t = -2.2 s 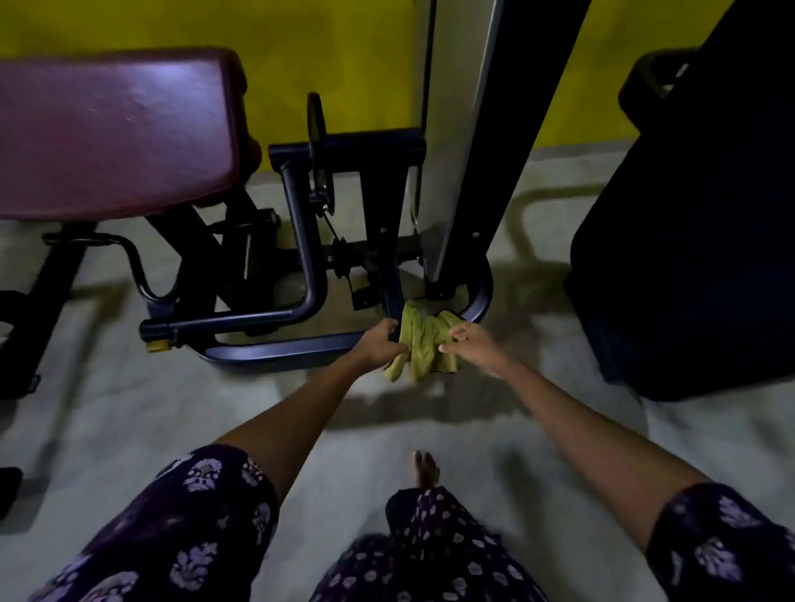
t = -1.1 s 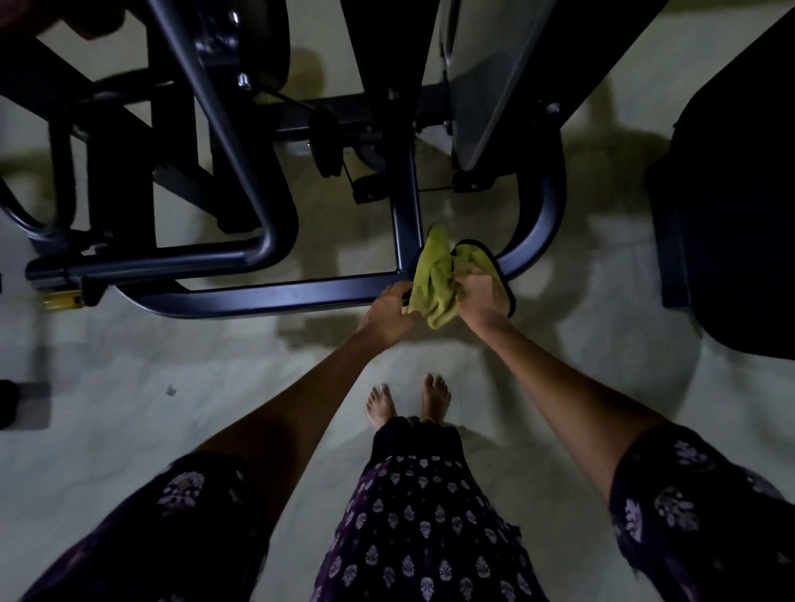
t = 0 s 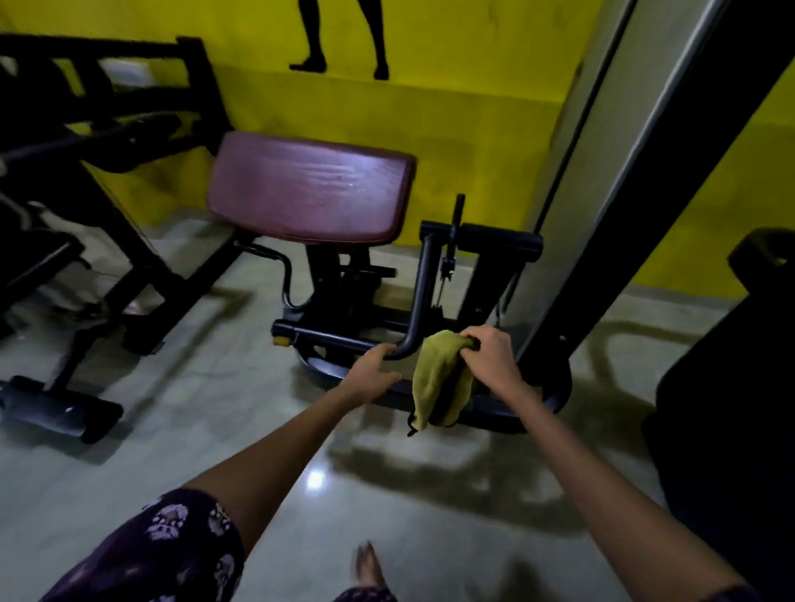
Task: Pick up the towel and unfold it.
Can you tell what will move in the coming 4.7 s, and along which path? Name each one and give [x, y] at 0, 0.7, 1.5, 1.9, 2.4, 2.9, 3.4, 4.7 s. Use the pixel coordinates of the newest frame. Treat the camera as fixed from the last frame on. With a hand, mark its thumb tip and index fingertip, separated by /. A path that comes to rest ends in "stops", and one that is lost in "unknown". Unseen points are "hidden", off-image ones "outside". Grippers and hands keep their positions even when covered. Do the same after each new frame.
yellow and gray towel: [441, 376] [257, 304] [236, 200] [245, 183] [199, 217] [219, 220] [207, 211] [191, 207]
left hand: [399, 375]/[392, 346] [221, 297]/[216, 274] [213, 207]/[216, 199] [234, 160]/[243, 185] [228, 179]/[231, 167] [195, 208]/[198, 206] [193, 173]/[188, 165] [177, 163]/[176, 161]
right hand: [467, 349]/[457, 339] [279, 262]/[273, 254] [255, 165]/[251, 157] [260, 148]/[259, 141] [235, 180]/[243, 146] [230, 170]/[228, 164] [241, 160]/[240, 150] [232, 158]/[241, 157]

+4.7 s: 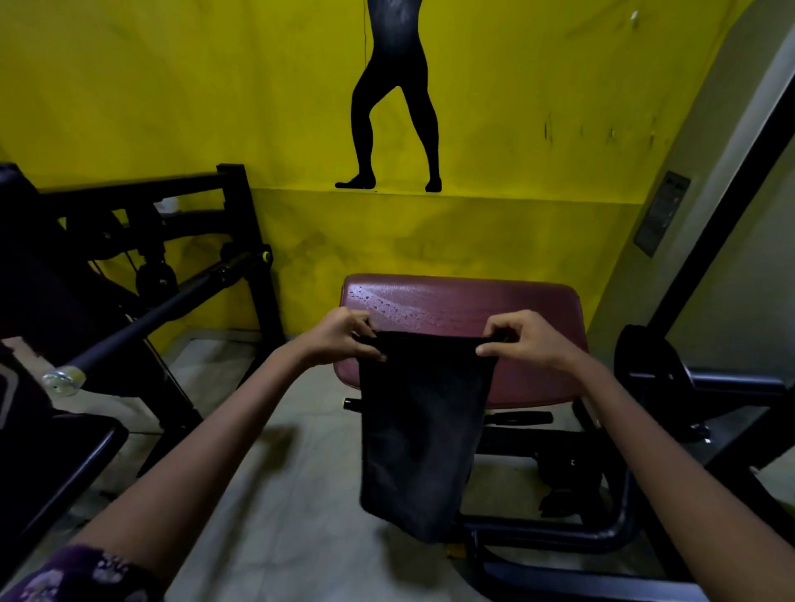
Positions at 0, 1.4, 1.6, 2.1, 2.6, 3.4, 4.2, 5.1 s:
yellow and gray towel: [420, 428] [452, 408] [445, 380] [428, 401] [435, 379] [374, 382] [416, 389] [406, 372]
left hand: [379, 361]/[372, 356] [466, 317]/[466, 311] [436, 277]/[433, 272] [401, 320]/[422, 322] [420, 350]/[425, 327] [361, 331]/[376, 322] [349, 361]/[355, 359] [400, 331]/[376, 325]
right hand: [477, 353]/[490, 351] [468, 388]/[467, 378] [470, 433]/[473, 433] [459, 344]/[453, 344] [449, 327]/[453, 329] [400, 437]/[395, 401] [451, 353]/[465, 341] [445, 392]/[456, 380]

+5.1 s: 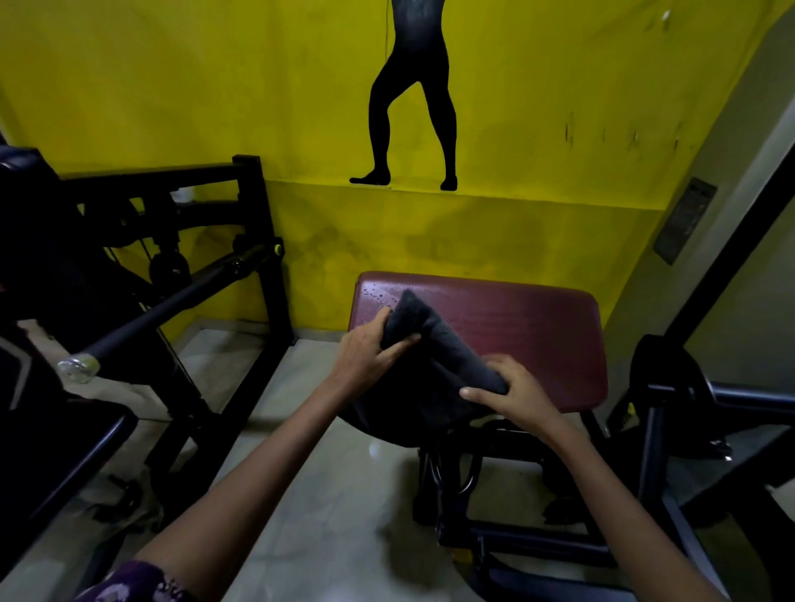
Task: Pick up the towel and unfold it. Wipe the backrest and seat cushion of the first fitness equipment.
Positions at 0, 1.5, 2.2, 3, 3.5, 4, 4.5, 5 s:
yellow and gray towel: [422, 375] [403, 329] [385, 309] [391, 350] [432, 369] [445, 357] [445, 349] [474, 323]
left hand: [418, 333]/[394, 325] [375, 276]/[376, 266] [364, 269]/[378, 269] [390, 278]/[390, 275] [397, 282]/[394, 276] [397, 284]/[394, 277] [396, 283]/[394, 276] [410, 287]/[406, 276]
right hand: [462, 397]/[473, 385] [365, 312]/[398, 299] [374, 281]/[396, 271] [385, 326]/[408, 313] [423, 332]/[442, 333] [431, 332]/[448, 318] [431, 328]/[442, 306] [458, 293]/[473, 280]

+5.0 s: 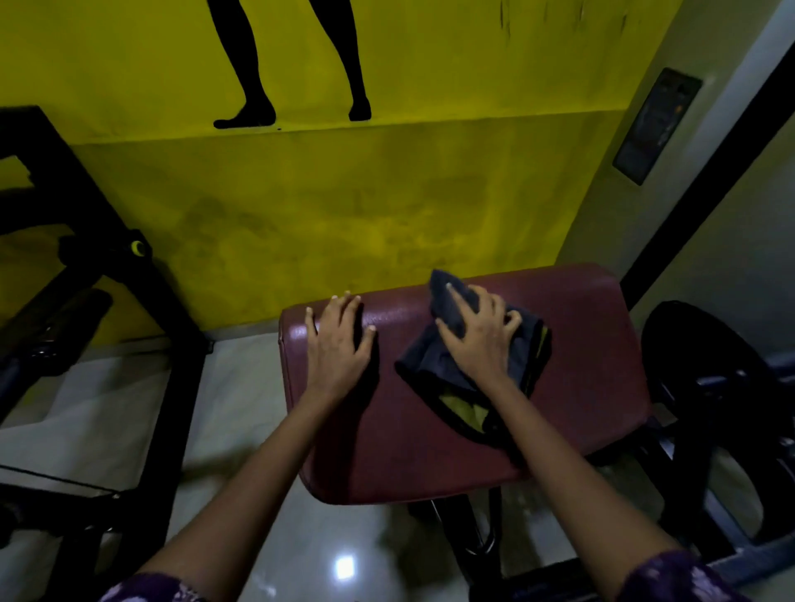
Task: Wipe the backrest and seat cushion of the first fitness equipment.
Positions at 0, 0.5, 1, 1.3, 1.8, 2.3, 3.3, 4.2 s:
yellow and gray towel: [475, 357] [485, 377] [475, 392] [487, 383] [527, 395] [572, 383] [545, 353] [562, 419]
left hand: [369, 326]/[354, 301] [378, 333]/[359, 305] [378, 333]/[359, 305] [379, 333]/[358, 304] [421, 325]/[401, 295] [430, 330]/[413, 301] stops
right hand: [442, 316]/[456, 286] [437, 364]/[434, 322] [415, 410]/[436, 342] [431, 372]/[451, 332] [487, 363]/[499, 340] [531, 337]/[543, 323] [508, 337]/[507, 303] [528, 385]/[543, 363]

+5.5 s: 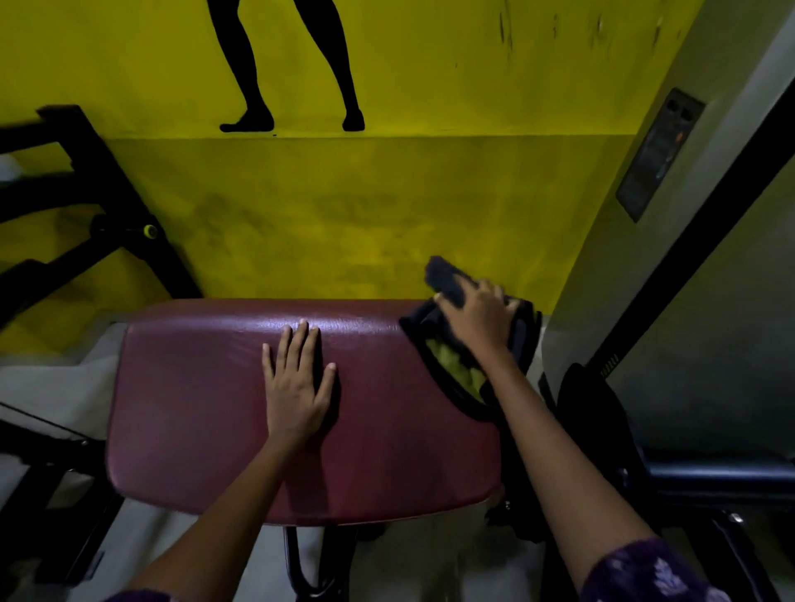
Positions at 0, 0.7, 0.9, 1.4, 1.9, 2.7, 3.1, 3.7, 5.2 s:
yellow and gray towel: [470, 340] [470, 407] [444, 358] [434, 364] [379, 394] [307, 370] [270, 348] [277, 411] [284, 384]
left hand: [329, 361]/[311, 328] [331, 361]/[312, 328] [330, 361]/[314, 328] [231, 387]/[196, 361] [225, 392]/[196, 363] [178, 403]/[146, 373] [174, 404]/[150, 375] [156, 412]/[147, 380] [125, 331]/[150, 319]
right hand: [440, 295]/[458, 276] [432, 403]/[430, 353] [403, 345]/[416, 303] [389, 357]/[387, 317] [350, 400]/[325, 361] [263, 360]/[272, 321] [228, 329]/[245, 298] [249, 427]/[228, 388] [291, 330]/[313, 315]

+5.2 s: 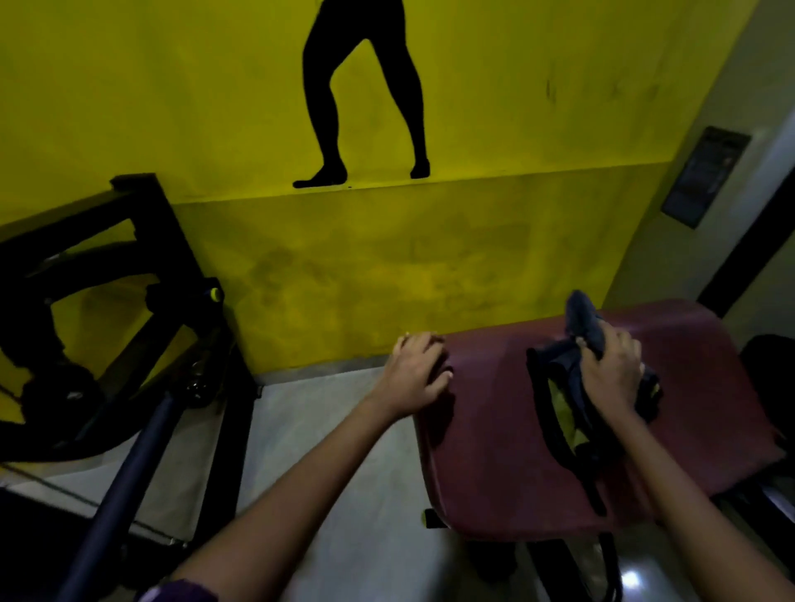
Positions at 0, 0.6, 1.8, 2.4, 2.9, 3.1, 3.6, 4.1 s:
yellow and gray towel: [590, 391] [602, 355] [605, 346] [596, 338] [582, 339] [582, 336] [593, 319] [578, 312]
left hand: [451, 366]/[440, 356] [478, 295]/[486, 286] [653, 300]/[690, 300] [664, 310]/[700, 316] [657, 303]/[696, 321] [679, 307]/[702, 321] [692, 297]/[707, 317] [684, 285]/[695, 313]
right hand: [590, 340]/[603, 324] [624, 301]/[642, 299] [619, 315]/[662, 318] [627, 315]/[671, 317] [626, 315]/[663, 325] [602, 319]/[642, 323] [627, 320]/[654, 318] [598, 322]/[622, 309]

